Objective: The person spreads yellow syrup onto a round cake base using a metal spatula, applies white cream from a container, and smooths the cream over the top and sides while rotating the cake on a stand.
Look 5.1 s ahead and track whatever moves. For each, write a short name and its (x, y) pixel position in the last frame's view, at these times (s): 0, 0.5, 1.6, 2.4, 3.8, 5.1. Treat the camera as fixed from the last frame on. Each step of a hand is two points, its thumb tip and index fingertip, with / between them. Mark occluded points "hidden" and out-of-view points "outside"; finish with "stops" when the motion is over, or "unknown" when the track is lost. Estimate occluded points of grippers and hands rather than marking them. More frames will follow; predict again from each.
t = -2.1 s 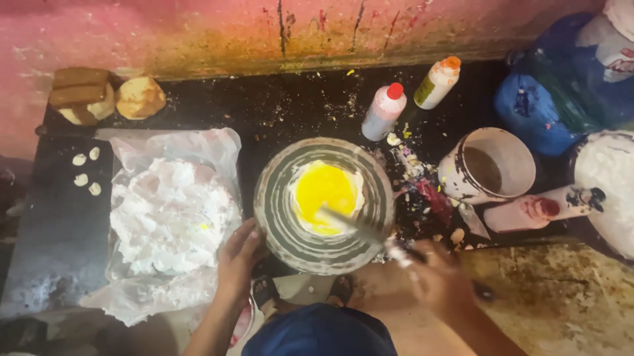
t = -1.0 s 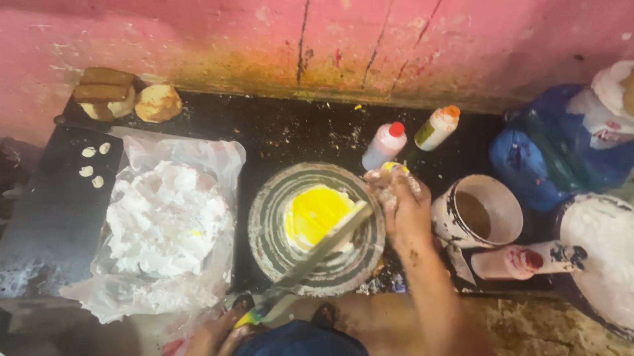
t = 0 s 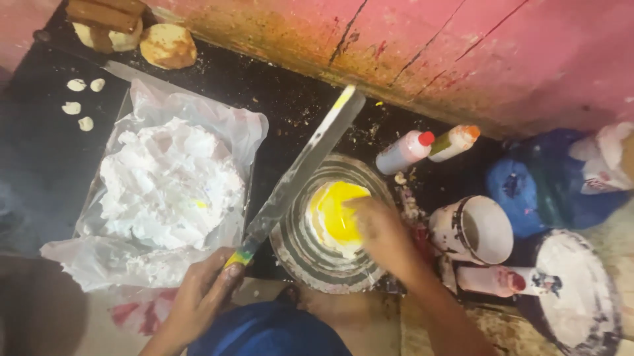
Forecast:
long metal spatula with black and yellow handle: (285, 193) (391, 195) (395, 288) (381, 273) stops
round golden sponge layer: (168, 46) (168, 46) (168, 46) (478, 237) (458, 230) (553, 222)
left hand: (235, 268)/(244, 272) (277, 158)/(279, 145) (225, 125)/(226, 111) (457, 206)/(457, 183) (476, 196)/(468, 195) (535, 230)/(532, 211)
right hand: (369, 210)/(359, 193) (374, 229)/(371, 210) (388, 321)/(395, 305) (486, 241)/(497, 232) (465, 231)/(462, 221) (549, 221)/(532, 203)

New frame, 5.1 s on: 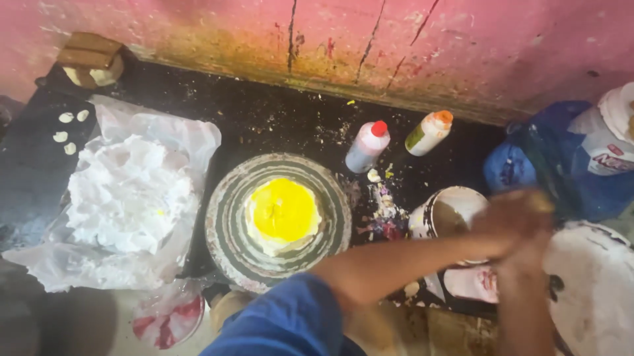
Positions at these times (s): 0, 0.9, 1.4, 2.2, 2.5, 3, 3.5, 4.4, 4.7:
long metal spatula with black and yellow handle: (356, 271) (356, 271) (356, 271) (393, 227) (395, 177) (293, 202) (283, 205) (296, 202) (287, 178)
round metal cake turntable: (278, 222) (278, 222) (278, 222) (278, 222) (291, 215) (309, 208) (311, 208) (305, 211) (303, 212)
cake base with cream and yellow syrup: (283, 214) (283, 214) (283, 214) (283, 214) (291, 214) (307, 204) (312, 203) (305, 208) (304, 210)
round golden sponge layer: (535, 205) (302, 214) (294, 212) (281, 208) (303, 210) (337, 194) (346, 191) (339, 198) (339, 201)
left hand: (524, 217)/(522, 197) (279, 213)/(278, 204) (264, 210)/(266, 186) (209, 232)/(198, 209) (248, 261)/(255, 263) (269, 253)/(284, 249) (261, 233)/(288, 241) (267, 243)/(280, 240) (266, 247)/(276, 236)
right hand: (527, 203)/(510, 186) (329, 214)/(331, 191) (338, 214)/(338, 197) (390, 263)/(388, 246) (396, 221)/(399, 180) (304, 223)/(292, 198) (304, 227)/(288, 198) (318, 225)/(302, 202) (307, 201)/(289, 187)

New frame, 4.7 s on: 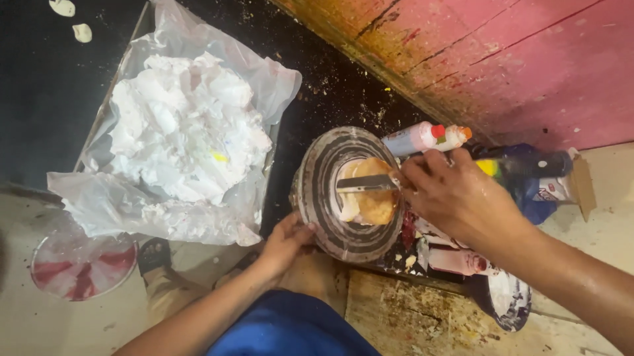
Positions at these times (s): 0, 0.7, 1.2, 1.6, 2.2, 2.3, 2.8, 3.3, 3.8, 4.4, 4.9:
long metal spatula with black and yellow handle: (436, 175) (442, 182) (445, 177) (449, 187) (449, 189) (448, 189) (450, 189) (457, 194) (482, 178) (443, 157) (437, 154)
round golden sponge layer: (373, 191) (376, 186) (380, 183) (380, 181) (376, 182) (375, 183) (377, 177) (381, 177) (383, 182) (375, 176) (378, 180)
left hand: (311, 223)/(315, 212) (307, 213)/(308, 199) (316, 220)/(320, 215) (310, 206)/(309, 199) (295, 175)/(296, 166) (307, 191)/(307, 181) (316, 215)/(321, 212) (319, 213)/(327, 213) (320, 220)/(325, 214) (321, 225)/(324, 225) (330, 237)/(332, 232)
right hand: (430, 199)/(404, 179) (432, 213)/(404, 196) (436, 206)/(415, 185) (443, 211)/(418, 194) (442, 208)/(420, 186) (442, 207)/(419, 187) (441, 211)/(416, 191) (451, 220)/(427, 198) (480, 190)/(440, 173) (442, 176)/(410, 165) (435, 162)/(406, 152)

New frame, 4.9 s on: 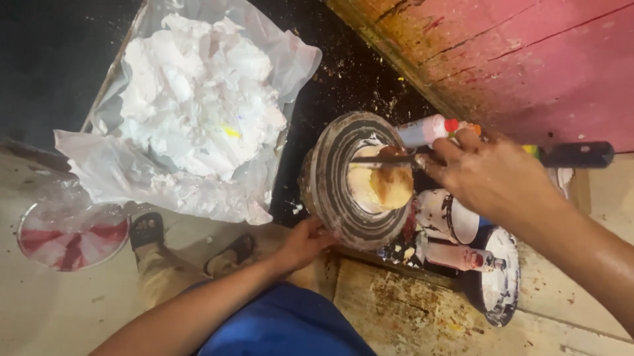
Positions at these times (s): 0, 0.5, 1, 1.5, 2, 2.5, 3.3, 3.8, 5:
long metal spatula with black and yellow handle: (466, 159) (497, 235) (389, 262) (341, 260) (367, 271) (330, 282) (388, 251) (390, 253) (389, 261)
round metal cake turntable: (360, 180) (357, 187) (357, 187) (357, 187) (357, 187) (365, 193) (335, 177) (347, 181) (364, 184)
cake base with cream and yellow syrup: (361, 180) (353, 192) (353, 192) (353, 192) (353, 192) (360, 201) (327, 184) (337, 189) (350, 191)
round golden sponge layer: (390, 178) (383, 184) (383, 184) (383, 184) (383, 184) (388, 187) (357, 171) (370, 174) (389, 178)
left hand: (338, 232)/(339, 227) (312, 207)/(304, 188) (335, 292)/(331, 294) (295, 295)/(300, 284) (339, 315)/(335, 286) (377, 250)/(377, 255) (298, 215)/(290, 202) (331, 241)/(321, 237) (306, 195)/(301, 206)
right hand: (458, 167)/(427, 153) (484, 252)/(456, 223) (398, 274)/(387, 269) (499, 291)/(505, 286) (370, 296)/(366, 280) (337, 307)/(327, 300) (387, 270)/(394, 245) (387, 276)/(395, 249) (387, 285)/(395, 258)

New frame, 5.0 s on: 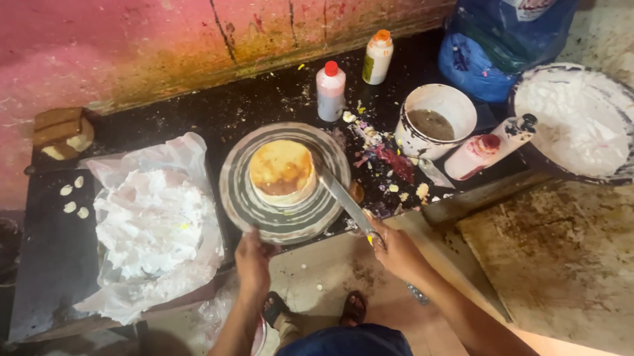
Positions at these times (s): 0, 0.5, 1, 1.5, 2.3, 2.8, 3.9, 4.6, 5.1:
long metal spatula with black and yellow handle: (362, 220) (416, 219) (324, 267) (356, 238) (189, 238) (179, 201) (349, 205) (197, 229) (338, 199)
left hand: (252, 228)/(264, 235) (291, 251)/(297, 251) (322, 273)/(323, 279) (279, 245)/(287, 245) (144, 318)/(155, 306) (131, 288)/(142, 279) (220, 243)/(231, 234) (162, 301)/(171, 292) (244, 239)/(251, 231)
right hand: (375, 241)/(368, 212) (435, 224)/(435, 237) (349, 289)/(334, 261) (379, 270)/(370, 242) (183, 236)/(169, 224) (188, 202)/(171, 192) (358, 224)/(351, 198) (191, 226)/(178, 212) (346, 225)/(345, 209)

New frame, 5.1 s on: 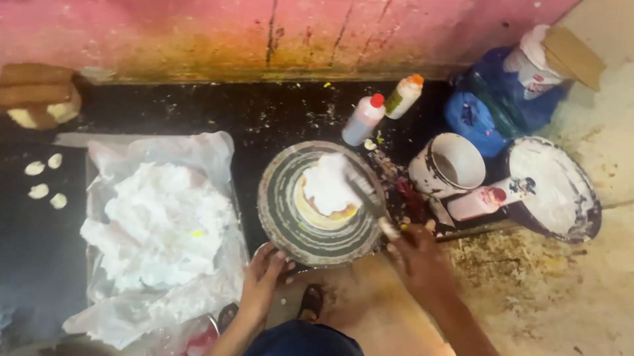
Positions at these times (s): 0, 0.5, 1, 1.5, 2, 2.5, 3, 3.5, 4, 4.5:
long metal spatula with black and yellow handle: (388, 225) (402, 242) (404, 249) (401, 251) (394, 253) (390, 256) (396, 248) (417, 226) (402, 235) (399, 250)
left hand: (278, 256)/(278, 246) (297, 262)/(300, 264) (288, 262)/(293, 265) (280, 253)/(287, 261) (273, 250)/(279, 256) (268, 248)/(273, 251) (255, 243)/(267, 244) (257, 239)/(269, 238) (281, 256)/(287, 261) (280, 254)/(282, 263)
right hand: (396, 252)/(394, 236) (409, 273)/(401, 253) (413, 278)/(400, 255) (410, 274)/(400, 259) (408, 275)/(399, 254) (411, 279)/(396, 256) (413, 271)/(403, 256) (426, 250)/(427, 228) (404, 257)/(397, 245) (412, 275)/(406, 251)

